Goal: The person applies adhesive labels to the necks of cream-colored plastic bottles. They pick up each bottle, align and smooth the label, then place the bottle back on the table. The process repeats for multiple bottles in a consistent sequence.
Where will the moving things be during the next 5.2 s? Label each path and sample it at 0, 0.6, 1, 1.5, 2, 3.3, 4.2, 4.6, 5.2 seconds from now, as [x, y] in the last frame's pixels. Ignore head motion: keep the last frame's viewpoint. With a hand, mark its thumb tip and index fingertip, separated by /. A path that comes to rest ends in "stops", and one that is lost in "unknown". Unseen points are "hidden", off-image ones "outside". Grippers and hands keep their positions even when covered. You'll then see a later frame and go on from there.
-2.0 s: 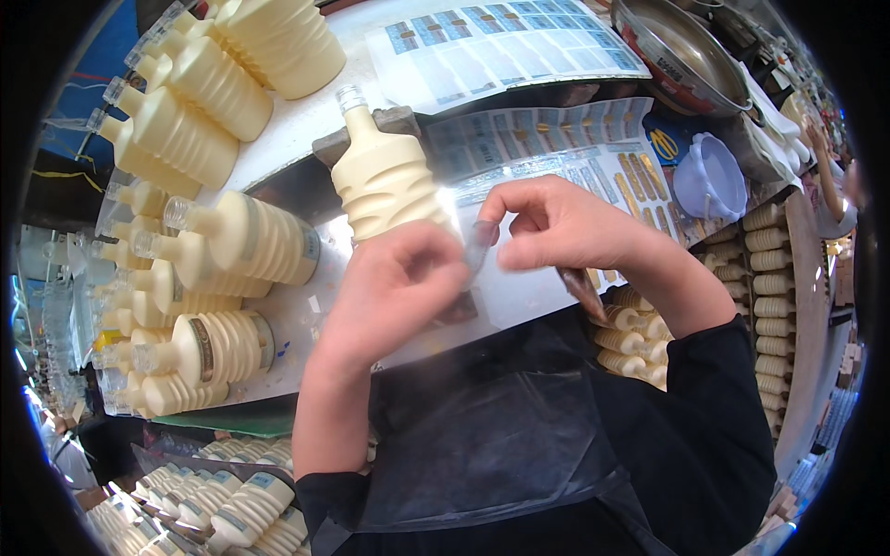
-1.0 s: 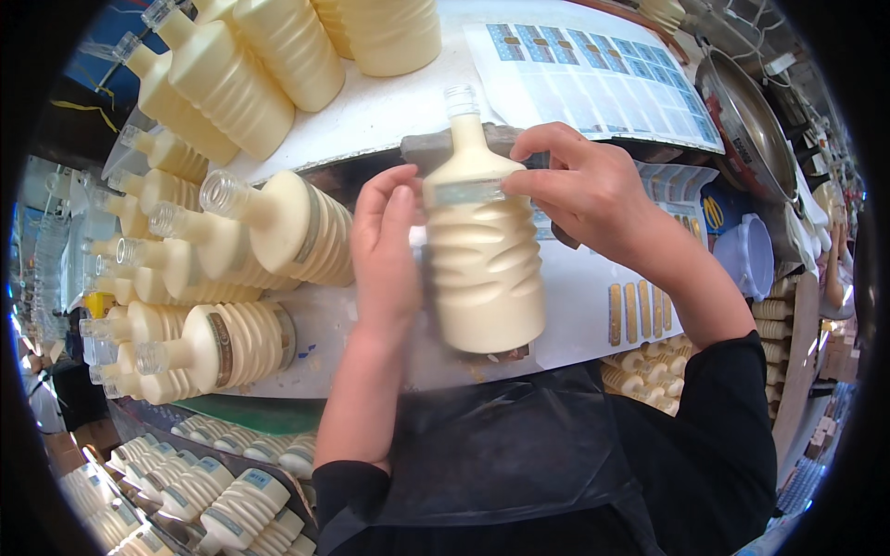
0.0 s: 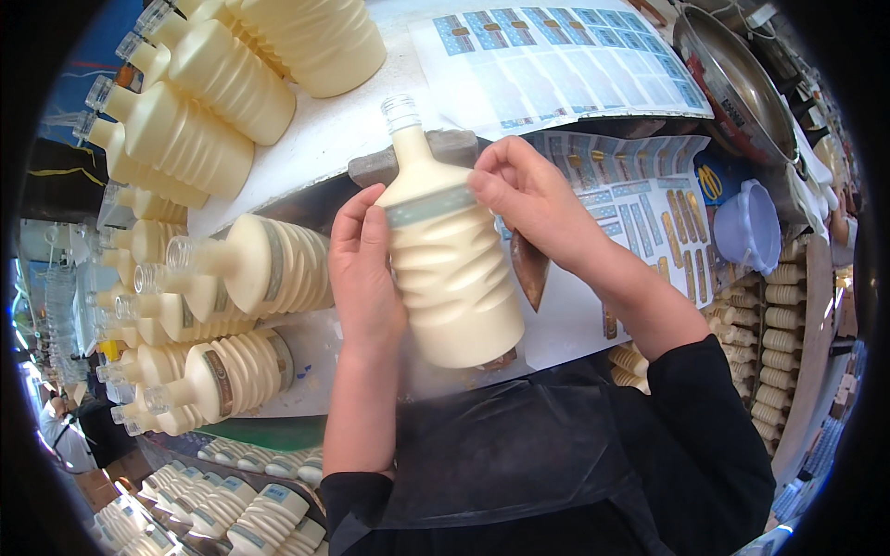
brown scraper card: [528, 270] [523, 270] [520, 272] [538, 307] [531, 328] [524, 274] [526, 271] [520, 276] [518, 278]
left hand: [375, 206]/[381, 190] [384, 207]/[382, 190] [370, 208]/[377, 191] [442, 268]/[363, 209] [434, 269]/[375, 211] [381, 207]/[383, 194] [381, 208]/[380, 194] [377, 210]/[374, 197] [380, 212]/[373, 198]
right hand: [466, 180]/[477, 171] [460, 185]/[477, 174] [457, 188]/[470, 174] [497, 211]/[469, 187] [503, 228]/[479, 196] [470, 189]/[477, 180] [473, 179]/[466, 184] [464, 180]/[456, 181] [461, 185]/[455, 182]

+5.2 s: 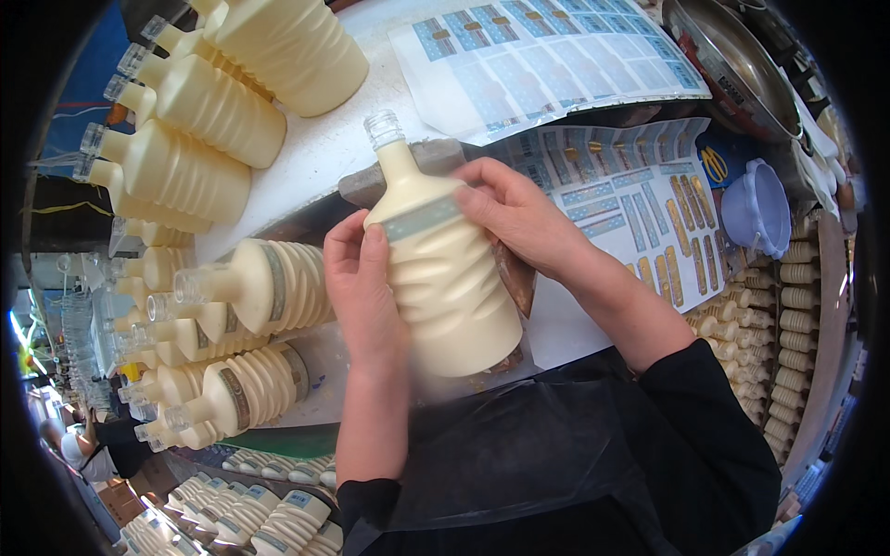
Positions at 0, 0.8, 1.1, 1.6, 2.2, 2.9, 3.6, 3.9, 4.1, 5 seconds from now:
brown scraper card: [517, 281] [516, 282] [516, 278] [402, 157] [437, 153] [382, 161] [458, 161] [408, 226] [377, 240] [518, 265]
blue-grey strip label: [420, 218] [419, 219] [420, 219] [413, 222] [420, 221] [423, 218] [425, 216] [404, 225] [442, 200] [426, 216]
left hand: [373, 227]/[367, 213] [372, 226]/[370, 213] [366, 226]/[370, 209] [367, 213]/[383, 203] [357, 227]/[382, 202] [365, 218]/[385, 205] [366, 222]/[379, 208] [366, 227]/[382, 211] [365, 232]/[382, 212] [439, 267]/[366, 211]
right hand: [452, 193]/[447, 189] [449, 195]/[448, 189] [461, 179]/[453, 185] [428, 149]/[422, 110] [461, 148]/[454, 102] [404, 177]/[389, 124] [478, 156]/[470, 109] [455, 250]/[436, 232] [412, 295]/[383, 278] [464, 186]/[458, 180]

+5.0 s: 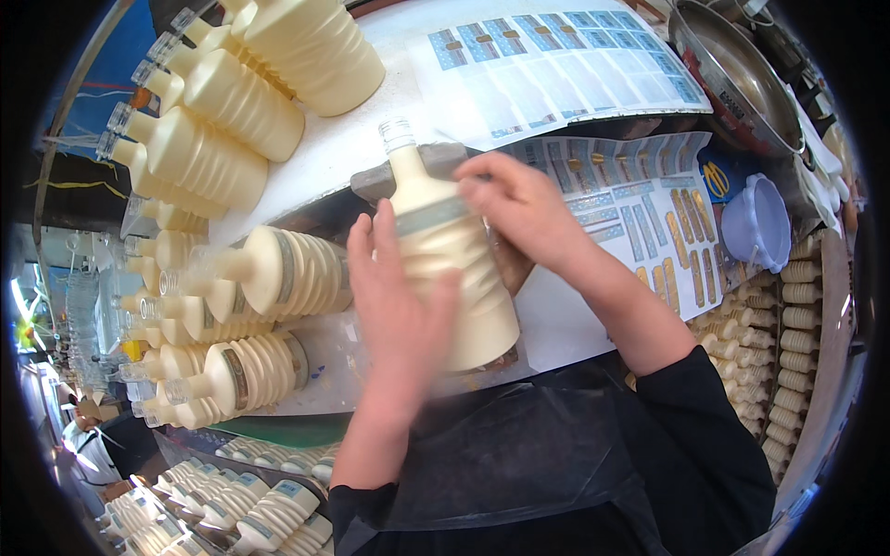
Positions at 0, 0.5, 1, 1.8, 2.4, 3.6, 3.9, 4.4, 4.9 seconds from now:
cream ribbed bottle: [448, 261] [440, 267] [443, 268] [431, 203] [448, 263] stops
brown scraper card: [515, 267] [501, 273] [497, 196] [518, 176] [532, 163] [614, 279] [585, 326] [530, 399] [527, 374]
blue-grey strip label: [430, 215] [415, 227] [427, 221] [423, 218] [421, 216] [422, 205] stops
left hand: [439, 264]/[374, 208] [465, 288]/[367, 227] [469, 295]/[380, 225] [438, 279]/[403, 236] [451, 294]/[377, 227] [438, 325]/[394, 284] [427, 325]/[398, 284] [437, 317]/[400, 278] [455, 334]/[403, 285]
right hand: [466, 189]/[462, 184] [450, 205]/[431, 189] [506, 177]/[488, 162] [392, 302]/[376, 275] [551, 142]/[539, 132] [581, 217]/[578, 207] [497, 364]/[480, 352] [504, 357]/[508, 330] [481, 324]/[511, 270]

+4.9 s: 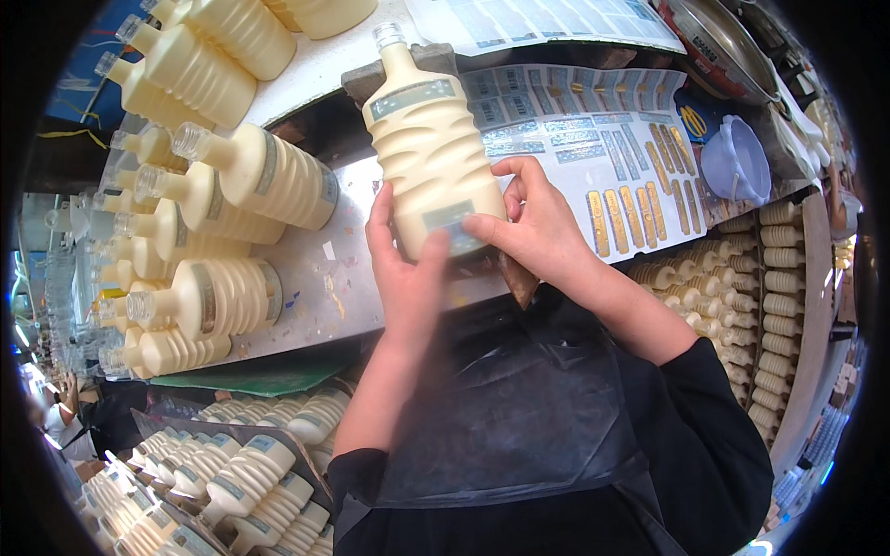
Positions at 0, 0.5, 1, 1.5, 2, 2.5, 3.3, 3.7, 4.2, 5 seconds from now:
brown scraper card: [519, 281] [523, 281] [523, 281] [525, 222] [433, 265] [498, 187] hidden hidden [493, 186] [446, 157]
left hand: [443, 230]/[388, 187] [438, 230]/[388, 186] [440, 229]/[390, 185] [457, 237]/[391, 185] [414, 231]/[391, 196] [434, 219]/[387, 187] [385, 217]/[395, 194] [379, 222]/[399, 197] [448, 213]/[387, 182] [344, 125]/[371, 110]
right hand: [469, 222]/[498, 175] [471, 224]/[499, 172] [471, 226]/[500, 173] [505, 181]/[503, 163] [474, 273]/[458, 264] [508, 199]/[514, 162] [461, 299]/[436, 281] [463, 286]/[434, 274] [506, 195]/[507, 161] [466, 167]/[454, 141]

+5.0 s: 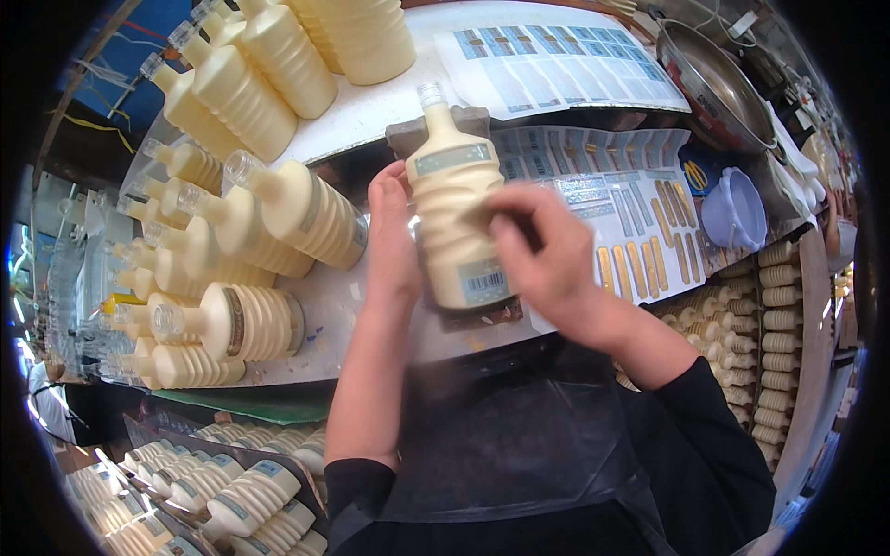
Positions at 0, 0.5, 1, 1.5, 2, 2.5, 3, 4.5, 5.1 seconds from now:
cream ribbed bottle: [459, 215] [471, 223] [468, 259] [438, 275] [376, 358] [327, 381] [236, 404] [167, 373] hidden
cream ribbed bottle: hidden hidden hidden hidden hidden hidden hidden [245, 446] [459, 215]
brown scraper card: [483, 215] [512, 161] [519, 203] [507, 206] [497, 219] [498, 222] [499, 222] [545, 280] [532, 288]
blue-grey strip label: [451, 157] [458, 167] [464, 245] [406, 271] [336, 353] [323, 386] [225, 398] hidden hidden
blue barcode label: [483, 282] [493, 290] [510, 324] [504, 325] [449, 420] [376, 414] [272, 408] hidden hidden
left hand: [388, 174]/[409, 161] [407, 160]/[427, 152] [437, 174]/[438, 168] [327, 232]/[350, 219] [250, 318]/[284, 295] [272, 368]/[267, 349] [182, 381]/[187, 400] [145, 424]/[135, 377] [447, 199]/[399, 163]
right hand: [499, 225]/[491, 202] [525, 153]/[522, 129] [531, 189]/[531, 149] [519, 191]/[510, 151] [507, 202]/[496, 157] [505, 206]/[491, 163] [503, 205]/[491, 169] [512, 244]/[501, 254] [488, 237]/[494, 204]

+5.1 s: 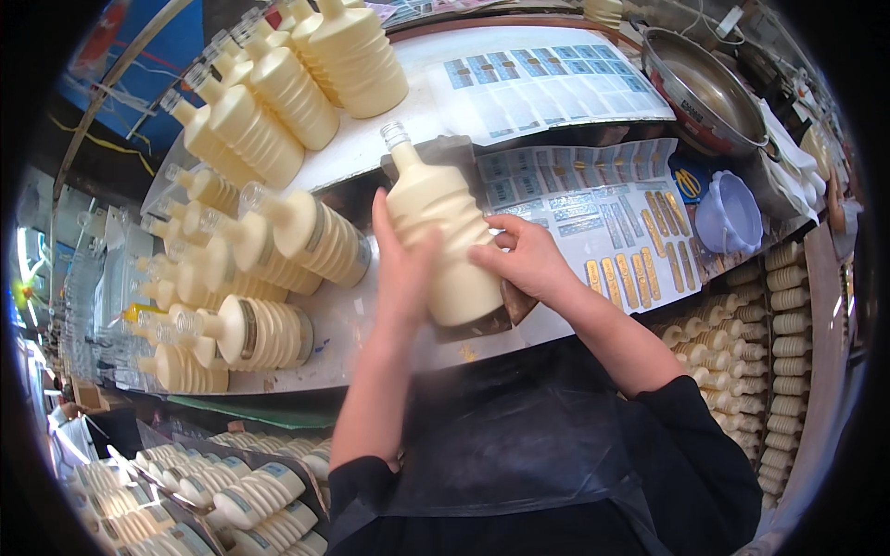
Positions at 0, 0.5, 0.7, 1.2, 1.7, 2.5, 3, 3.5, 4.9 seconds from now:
brown scraper card: [517, 302] [601, 319] [601, 324] [601, 335] [601, 347] [556, 334] [591, 350] [607, 328] [581, 283]
gold strip label: [594, 279] [594, 279] [594, 279] [594, 279] [562, 285] [503, 265] [533, 302] [552, 310] [561, 314]
left hand: [429, 223]/[389, 192] [445, 236]/[407, 201] [436, 239]/[390, 211] [434, 253]/[382, 222] [548, 308]/[545, 283] [493, 275]/[484, 266] [505, 290]/[501, 284] [534, 333]/[546, 314] [545, 257]/[545, 227]
right hand: [471, 256]/[481, 225] [590, 277]/[586, 270] [603, 323]/[602, 308] [599, 333]/[596, 314] [575, 295]/[564, 296] [511, 288]/[503, 263] [548, 304]/[548, 311] [583, 283]/[590, 279] [564, 239]/[567, 236]

